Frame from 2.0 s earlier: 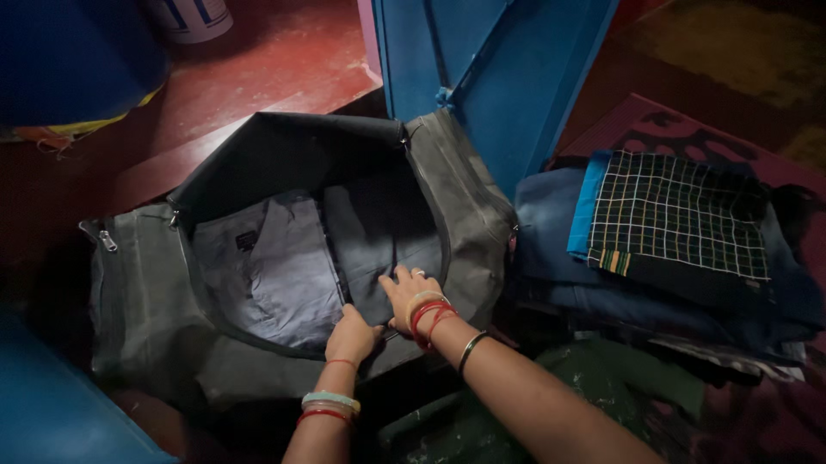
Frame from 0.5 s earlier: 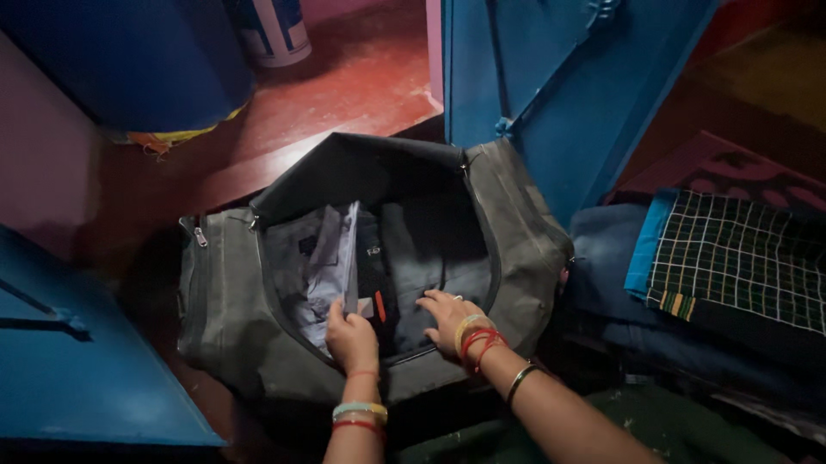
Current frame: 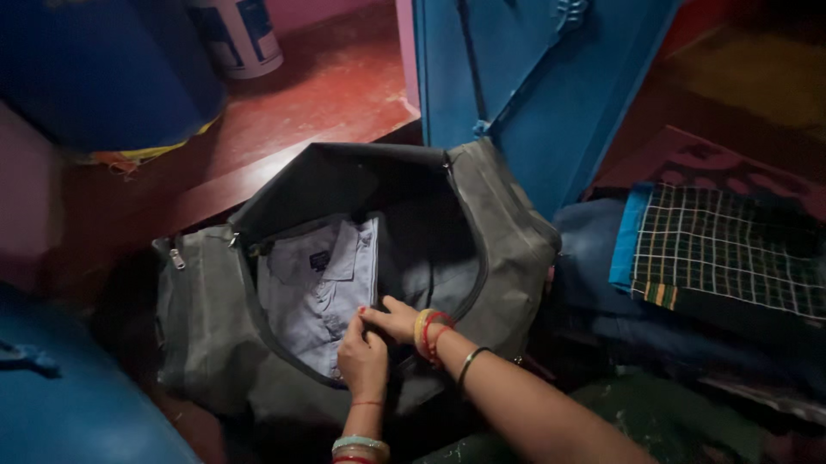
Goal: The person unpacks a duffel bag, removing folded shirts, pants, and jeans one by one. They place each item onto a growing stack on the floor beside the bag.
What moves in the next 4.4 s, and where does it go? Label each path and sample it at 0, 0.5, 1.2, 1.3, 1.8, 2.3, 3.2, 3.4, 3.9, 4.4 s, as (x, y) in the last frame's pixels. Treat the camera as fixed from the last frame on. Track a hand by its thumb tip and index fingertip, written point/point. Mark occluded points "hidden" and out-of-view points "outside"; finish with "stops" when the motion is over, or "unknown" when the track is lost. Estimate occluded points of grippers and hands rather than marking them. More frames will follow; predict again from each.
light lavender folded shirt: (320, 291) (338, 287) (365, 288) (362, 288) (369, 285) (369, 283) (370, 283) (370, 284) (369, 284) (367, 275)
left hand: (369, 329)/(362, 307) (347, 321)/(348, 313) (349, 333)/(308, 357) (352, 331)/(320, 351) (381, 329)/(341, 330) (375, 328)/(347, 330) (375, 328)/(351, 331) (374, 328)/(349, 331) (374, 329)/(349, 329) (356, 309)/(324, 291)
right hand: (361, 311)/(379, 317) (386, 293)/(392, 283) (417, 308)/(436, 286) (421, 302)/(434, 286) (425, 290)/(428, 273) (420, 309)/(430, 274) (424, 303)/(433, 286) (425, 304)/(433, 291) (428, 302)/(431, 287) (426, 277)/(421, 251)

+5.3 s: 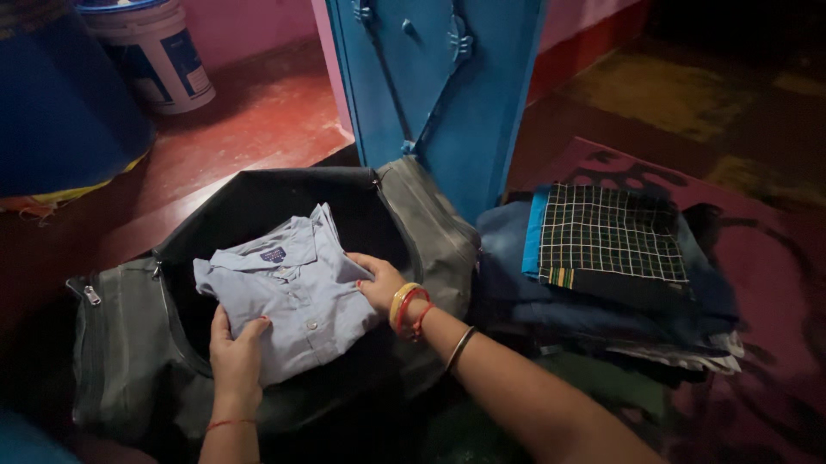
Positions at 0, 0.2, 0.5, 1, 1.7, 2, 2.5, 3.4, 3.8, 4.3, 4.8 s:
light lavender folded shirt: (292, 294) (293, 288) (302, 274) (344, 252) (432, 220) (477, 216) (551, 225) (613, 189) (597, 226) (599, 237) (599, 237)
left hand: (263, 320)/(236, 294) (266, 318)/(236, 291) (278, 309)/(246, 277) (327, 284)/(299, 247) (422, 247)/(400, 204) (465, 235)/(446, 193) (547, 223)/(533, 177) (613, 177)/(625, 120) (593, 231)/(563, 180) (607, 256)/(586, 208) (597, 271)/(578, 229)
right hand: (356, 282)/(344, 256) (362, 279)/(348, 253) (377, 271)/(362, 240) (424, 254)/(414, 222) (515, 233)/(510, 201) (559, 237)/(556, 204) (656, 247)/(652, 198) (710, 225)/(724, 174) (698, 255)/(713, 209) (626, 235)/(653, 204) (607, 254)/(635, 219)

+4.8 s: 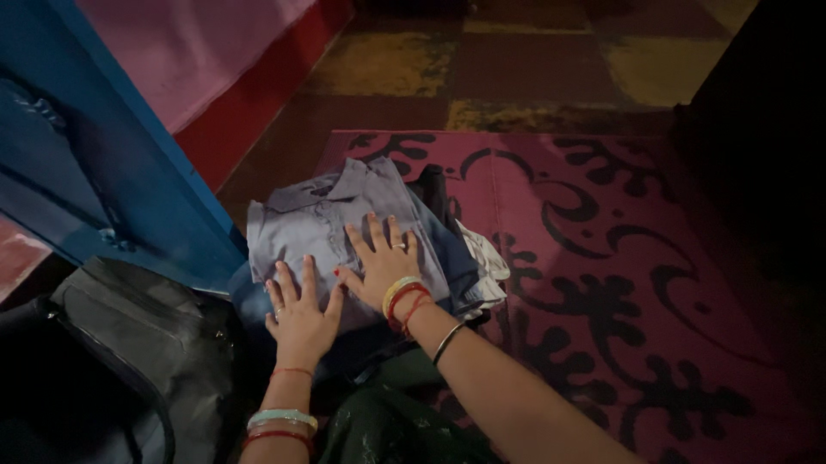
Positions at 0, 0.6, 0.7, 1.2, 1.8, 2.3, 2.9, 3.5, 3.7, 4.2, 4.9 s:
left hand: (342, 291)/(307, 257) (270, 355)/(223, 298) (220, 370)/(171, 316) outside outside outside outside outside outside outside outside
right hand: (339, 273)/(351, 225) (236, 318)/(242, 252) (192, 352)/(182, 281) outside/(9, 460) outside outside outside outside outside outside/(117, 462) (119, 462)/(139, 447)

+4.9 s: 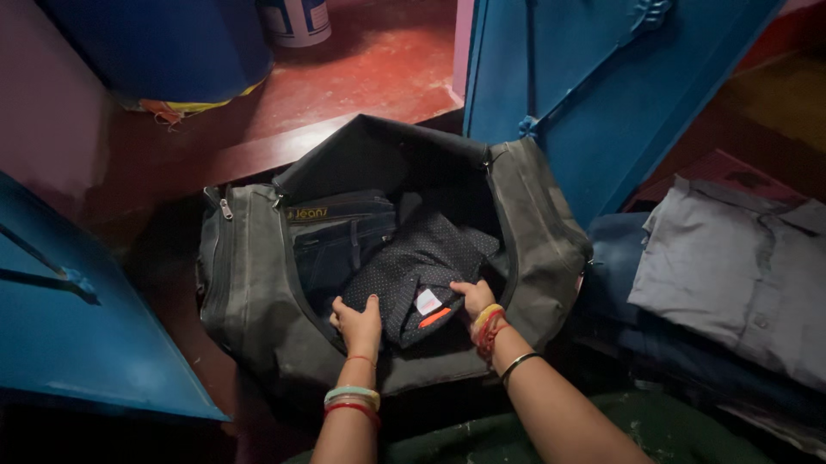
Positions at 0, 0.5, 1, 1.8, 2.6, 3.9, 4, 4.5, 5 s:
black dotted folded shirt: (413, 277) (422, 284) (427, 283) (392, 301) (393, 299) (380, 267) (382, 266) (445, 272) (569, 267)
left hand: (373, 296)/(335, 299) (389, 299)/(376, 291) (392, 298)/(371, 281) (377, 310)/(372, 298) (378, 319)/(366, 299) (366, 296)/(356, 261) (368, 295)/(360, 261) (417, 287)/(412, 266) (540, 286)/(527, 237)
right hand: (453, 281)/(459, 282) (503, 252)/(458, 256) (445, 302)/(441, 298) (432, 319)/(430, 296) (433, 319)/(432, 301) (429, 281)/(432, 244) (435, 280)/(435, 240) (508, 275)/(500, 259) (638, 276)/(622, 256)

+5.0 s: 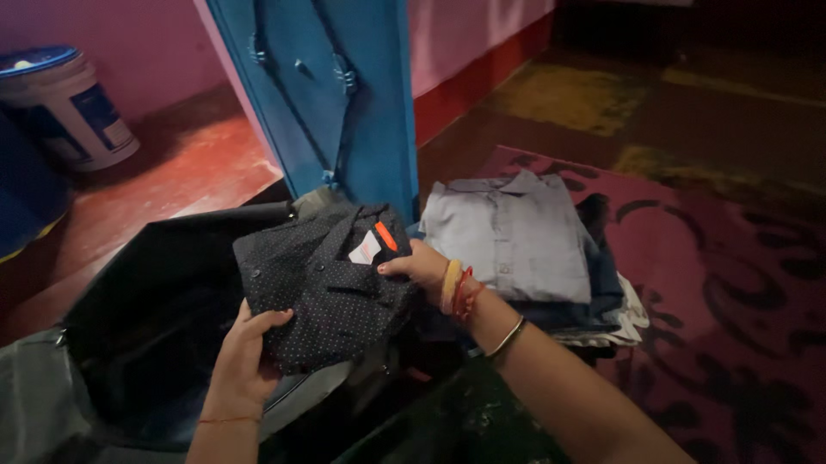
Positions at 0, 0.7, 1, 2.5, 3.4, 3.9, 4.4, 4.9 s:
black dotted folded shirt: (325, 286) (406, 238) (468, 217) (524, 220) (513, 222) stops
left hand: (287, 313)/(279, 278) (380, 264)/(363, 217) (436, 239)/(414, 192) (505, 232)/(487, 193) (504, 248)/(487, 218) (506, 245)/(489, 214) (505, 243)/(489, 215) (504, 250)/(488, 218)
right hand: (382, 270)/(375, 259) (459, 238)/(453, 216) (517, 216)/(537, 165) (537, 210)/(560, 181) (515, 231)/(535, 201) stops

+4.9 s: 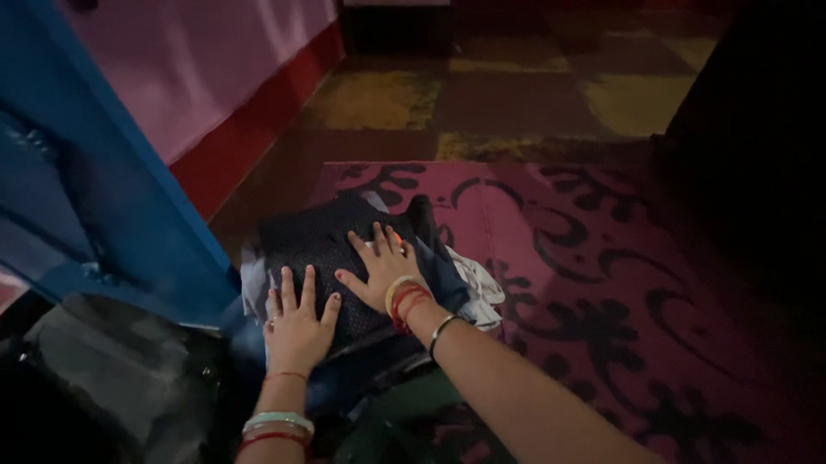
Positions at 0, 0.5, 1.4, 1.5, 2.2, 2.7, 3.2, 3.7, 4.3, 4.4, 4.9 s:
left hand: (338, 299)/(311, 269) (195, 410)/(163, 358) outside outside outside outside outside outside outside outside outside
right hand: (340, 273)/(354, 231) (206, 344)/(199, 317) outside outside outside outside outside outside outside outside outside

